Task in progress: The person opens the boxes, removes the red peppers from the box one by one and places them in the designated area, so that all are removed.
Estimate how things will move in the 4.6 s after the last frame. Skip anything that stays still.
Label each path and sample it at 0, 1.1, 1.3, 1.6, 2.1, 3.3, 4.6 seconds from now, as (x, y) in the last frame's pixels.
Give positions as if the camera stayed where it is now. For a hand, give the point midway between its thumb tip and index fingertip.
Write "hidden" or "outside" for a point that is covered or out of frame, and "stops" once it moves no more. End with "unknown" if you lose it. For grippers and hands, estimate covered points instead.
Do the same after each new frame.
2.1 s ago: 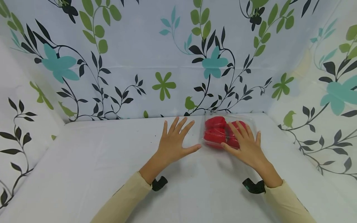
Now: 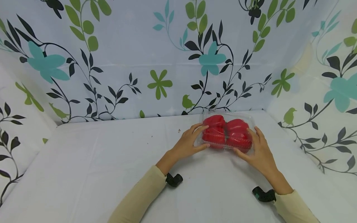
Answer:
right hand: (237, 140) (244, 139) (245, 138) (246, 138) (246, 137) (248, 139) (251, 140)

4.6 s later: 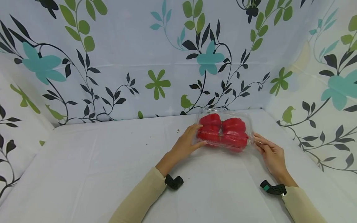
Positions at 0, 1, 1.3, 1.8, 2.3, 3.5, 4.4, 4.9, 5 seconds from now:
left hand: (202, 135) (199, 133) (198, 131) (196, 130) (197, 131) (194, 130) (190, 125) (192, 127) (193, 128)

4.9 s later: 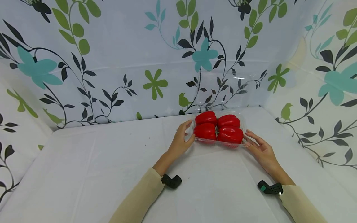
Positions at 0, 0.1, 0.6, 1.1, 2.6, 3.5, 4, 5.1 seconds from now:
left hand: (190, 127) (191, 128) (194, 129) (197, 130) (208, 129) stops

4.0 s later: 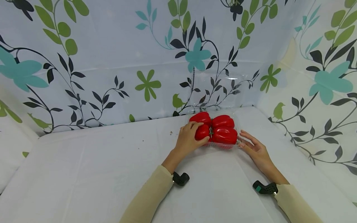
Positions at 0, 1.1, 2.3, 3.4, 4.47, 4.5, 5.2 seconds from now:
left hand: (202, 131) (202, 130) (200, 129) (201, 128) (202, 127) (202, 127) (199, 124)

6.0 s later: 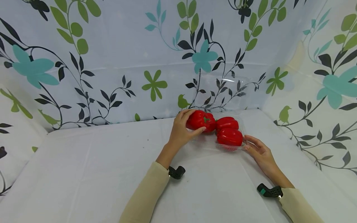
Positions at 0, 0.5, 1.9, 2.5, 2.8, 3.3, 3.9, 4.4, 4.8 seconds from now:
red bell pepper: (196, 120) (193, 119) (182, 117) (180, 119) (178, 120) (178, 121) (176, 124) stops
left hand: (197, 119) (194, 117) (183, 115) (179, 116) (178, 117) (178, 119) (177, 121) stops

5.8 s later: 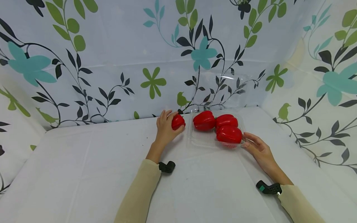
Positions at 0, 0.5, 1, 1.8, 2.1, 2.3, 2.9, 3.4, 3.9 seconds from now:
left hand: (178, 119) (179, 118) (185, 117) (195, 121) (199, 125) (201, 127) (208, 131) (215, 132) (218, 131)

